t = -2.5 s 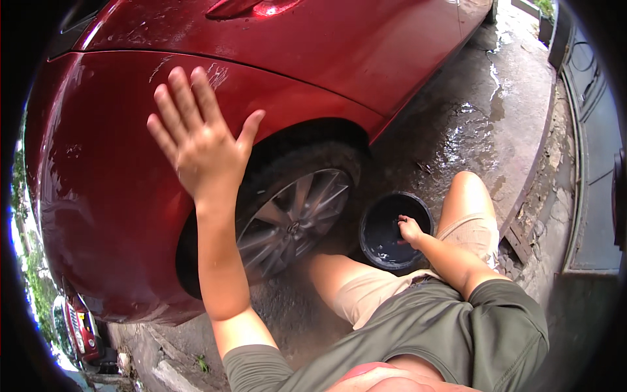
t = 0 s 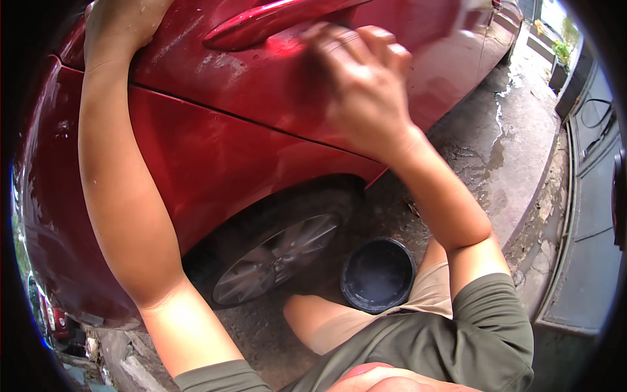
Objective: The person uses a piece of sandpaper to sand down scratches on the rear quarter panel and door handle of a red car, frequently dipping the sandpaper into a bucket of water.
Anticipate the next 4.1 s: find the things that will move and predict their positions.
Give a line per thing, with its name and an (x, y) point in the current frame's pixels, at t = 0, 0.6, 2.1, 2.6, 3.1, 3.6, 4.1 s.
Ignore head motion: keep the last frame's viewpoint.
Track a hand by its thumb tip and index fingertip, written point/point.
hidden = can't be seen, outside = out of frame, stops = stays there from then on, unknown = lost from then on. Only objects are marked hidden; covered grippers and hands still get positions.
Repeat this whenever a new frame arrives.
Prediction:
dark folded sandpaper: hidden hidden (306, 39) (299, 53) (318, 40) (313, 61) (290, 60)
right hand: (338, 79)/(319, 40) (334, 86)/(302, 42) (328, 82)/(302, 40) (320, 88)/(297, 56) (332, 80)/(315, 37) (313, 84)/(282, 49) (290, 82)/(267, 57)

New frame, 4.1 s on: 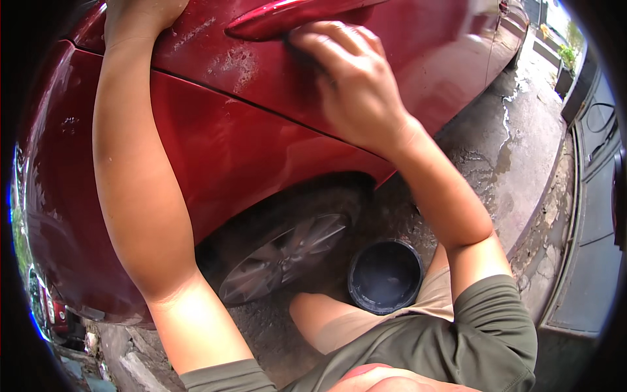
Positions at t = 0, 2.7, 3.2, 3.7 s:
dark folded sandpaper: (306, 55) (308, 56) (310, 43) (306, 160)
right hand: (305, 78)/(283, 51) (320, 71)/(289, 49) (321, 64)/(298, 50) (311, 172)/(299, 154)

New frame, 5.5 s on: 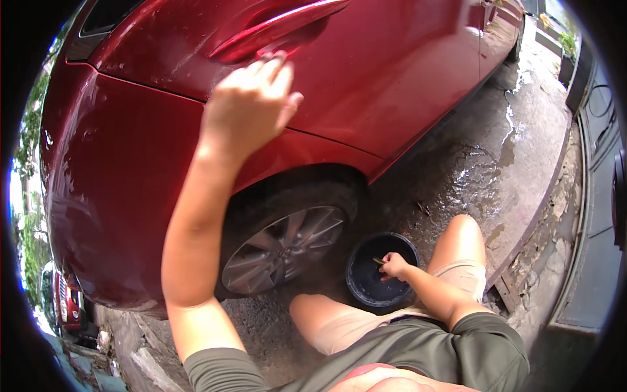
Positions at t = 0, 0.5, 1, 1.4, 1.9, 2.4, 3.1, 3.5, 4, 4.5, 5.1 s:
dark folded sandpaper: (380, 263) (384, 234) (378, 159) (288, 75) (267, 81) (278, 70) (267, 75) (283, 68) (295, 51) (290, 78) (310, 47)
right hand: (378, 273)/(380, 265) (380, 238)/(383, 226) (381, 165)/(385, 140) (281, 66)/(272, 52) (273, 73)/(262, 55) (268, 74)/(264, 56) (267, 74)/(264, 61) (286, 66)/(277, 50) (289, 81)/(282, 49) (292, 111)/(280, 69) (286, 97)/(280, 59)

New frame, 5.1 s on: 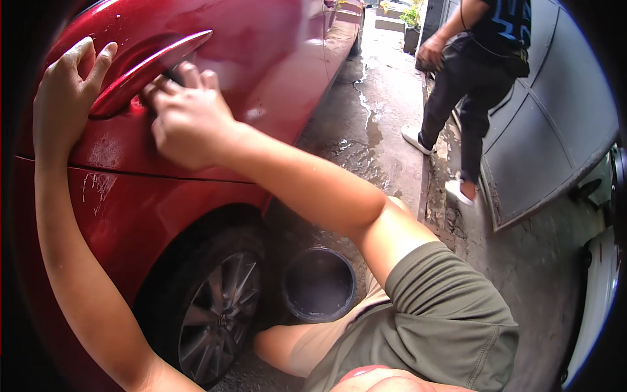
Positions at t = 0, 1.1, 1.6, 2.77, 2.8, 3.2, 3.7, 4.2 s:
dark folded sandpaper: (173, 76) (170, 88) (187, 70) (211, 84) (215, 90) (287, 271) (299, 277) (309, 281)
left hand: (111, 41)/(86, 61) (108, 37)/(88, 69) (112, 44)/(85, 70) (123, 55)/(100, 75) (140, 67)/(117, 78) (183, 143)/(180, 79) (187, 116)/(163, 64) (247, 168)/(233, 154)
right hand: (156, 135)/(146, 97) (172, 111)/(159, 82) (193, 109)/(178, 77) (225, 96)/(219, 64) (233, 108)/(228, 74) (288, 270)/(276, 260) (312, 286)/(307, 287) (320, 287)/(311, 280)

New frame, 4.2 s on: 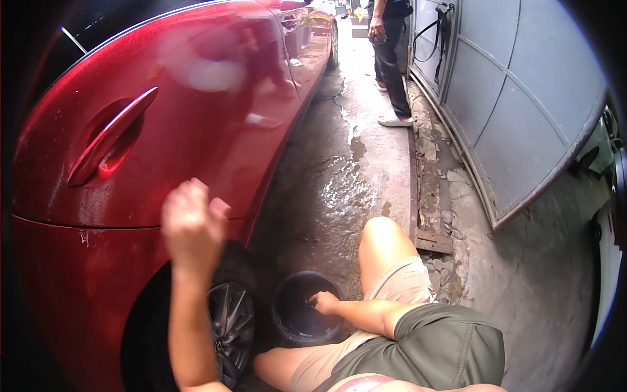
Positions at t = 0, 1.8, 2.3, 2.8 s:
dark folded sandpaper: (311, 302) (142, 140) (124, 155) (201, 119)
left hand: (223, 208)/(208, 197) (78, 100)/(64, 88) unknown
right hand: (321, 306)/(313, 300) (153, 150)/(141, 131) (139, 177)/(129, 154) (210, 108)/(197, 98)

